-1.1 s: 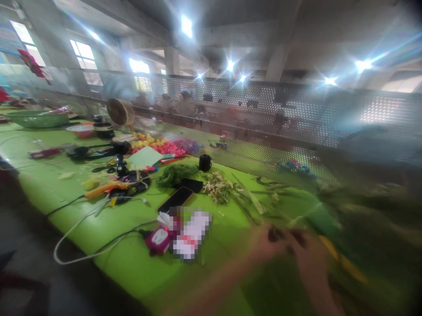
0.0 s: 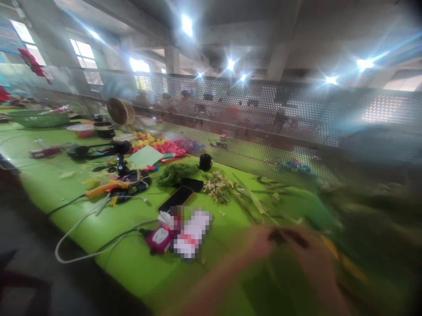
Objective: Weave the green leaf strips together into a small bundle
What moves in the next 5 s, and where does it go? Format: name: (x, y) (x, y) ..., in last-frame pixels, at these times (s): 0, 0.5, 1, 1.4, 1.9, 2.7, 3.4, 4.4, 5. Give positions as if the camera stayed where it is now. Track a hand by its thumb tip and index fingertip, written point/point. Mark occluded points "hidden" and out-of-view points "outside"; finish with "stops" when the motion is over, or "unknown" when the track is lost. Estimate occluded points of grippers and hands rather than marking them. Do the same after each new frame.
woven green leaf strip bundle: (277, 234) (276, 234) (273, 231) (272, 229) (271, 230) (268, 231) (270, 235) (270, 233) (272, 238)
left hand: (278, 240)/(282, 239) (283, 241)/(287, 237) (277, 235)/(280, 235) (273, 229)/(275, 232) (275, 234)/(276, 236) (269, 234)/(269, 237) (266, 238)/(268, 239) (269, 238)/(270, 239) (270, 242)/(270, 242)
right hand: (285, 234)/(283, 232) (287, 233)/(282, 230) (285, 234)/(280, 231) (283, 233)/(281, 232) (303, 227)/(300, 224) (288, 235)/(282, 232) (279, 238)/(278, 239) (281, 236)/(282, 245) (280, 237)/(278, 244)

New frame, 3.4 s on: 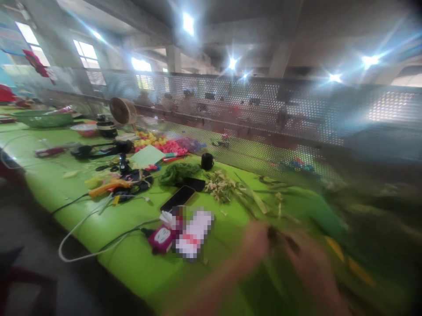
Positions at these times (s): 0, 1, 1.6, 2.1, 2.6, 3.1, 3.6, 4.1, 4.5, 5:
woven green leaf strip bundle: (273, 235) (273, 234) (275, 239) (274, 238) (275, 238) (278, 239) (273, 233) (270, 229) (265, 228) (266, 228)
left hand: (269, 238)/(271, 239) (273, 238)/(273, 240) (273, 242)/(273, 243) (274, 241)/(274, 244) (274, 244)/(275, 242) (275, 245)/(274, 247) (278, 239)/(278, 240) (277, 225)/(273, 230) (269, 217)/(264, 220) (268, 219)/(264, 222)
right hand: (283, 239)/(281, 240) (285, 237)/(286, 246) (284, 238)/(282, 245) (283, 238)/(282, 245) (285, 239)/(281, 240) (285, 241)/(282, 239) (286, 237)/(284, 231) (288, 236)/(288, 225) (268, 244)/(263, 237) (275, 240)/(271, 234)

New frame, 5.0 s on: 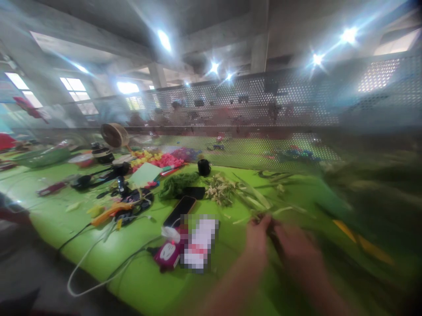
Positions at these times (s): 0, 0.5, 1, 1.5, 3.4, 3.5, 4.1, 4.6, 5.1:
woven green leaf strip bundle: (270, 224) (262, 217) (274, 220) (280, 222) (278, 228) (277, 228) (289, 228) stops
left hand: (270, 214)/(268, 218) (261, 208)/(259, 212) (279, 219)/(275, 222) (287, 225)/(288, 227) unknown
right hand: (281, 235)/(276, 229) (280, 247)/(273, 248) (287, 222)/(283, 227) (296, 221)/(295, 218) (287, 226)/(286, 224) (289, 225)/(288, 225) (290, 222)/(289, 223) (299, 220)/(299, 222) (299, 218)/(298, 220)

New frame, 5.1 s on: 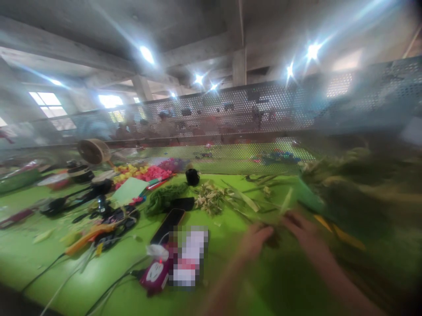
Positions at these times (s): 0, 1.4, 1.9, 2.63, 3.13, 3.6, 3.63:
woven green leaf strip bundle: (276, 230) (268, 225) (268, 222) (273, 226) (278, 230) (268, 232) (267, 233)
right hand: (282, 218)/(281, 220) (282, 228)/(279, 230) (280, 226)/(279, 226) (278, 224)/(278, 226) (280, 223)/(281, 227) (280, 228)/(274, 222) (279, 231)/(271, 226)

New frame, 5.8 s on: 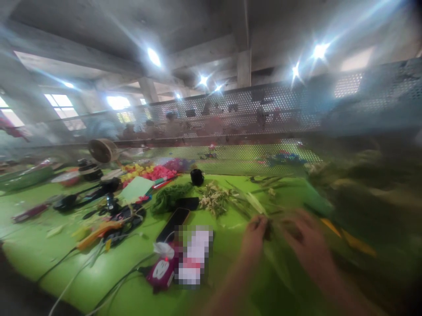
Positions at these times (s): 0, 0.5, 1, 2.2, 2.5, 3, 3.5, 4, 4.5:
right hand: (282, 228)/(282, 226) (277, 231)/(278, 239) (279, 232)/(281, 239) (275, 233)/(275, 238) (282, 227)/(282, 232) (276, 234)/(273, 233) (274, 245)/(264, 239) (280, 226)/(275, 224) (280, 235)/(271, 230)

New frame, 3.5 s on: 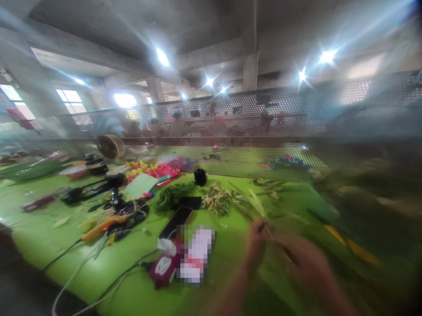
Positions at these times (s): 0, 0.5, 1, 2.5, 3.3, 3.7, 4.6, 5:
woven green leaf strip bundle: (268, 230) (274, 227) (271, 228) (276, 231) (281, 234) (278, 235) (276, 240) (274, 240)
left hand: (272, 226)/(272, 232) (275, 226)/(276, 227) (273, 223)/(275, 227) (275, 239)/(279, 241) (277, 242)/(281, 245) (276, 244)/(282, 244) (278, 246)/(279, 247) (281, 248)/(279, 249)
right hand: (277, 248)/(267, 242) (284, 229)/(279, 228) (283, 239)/(274, 233) (285, 231)/(282, 229) unknown

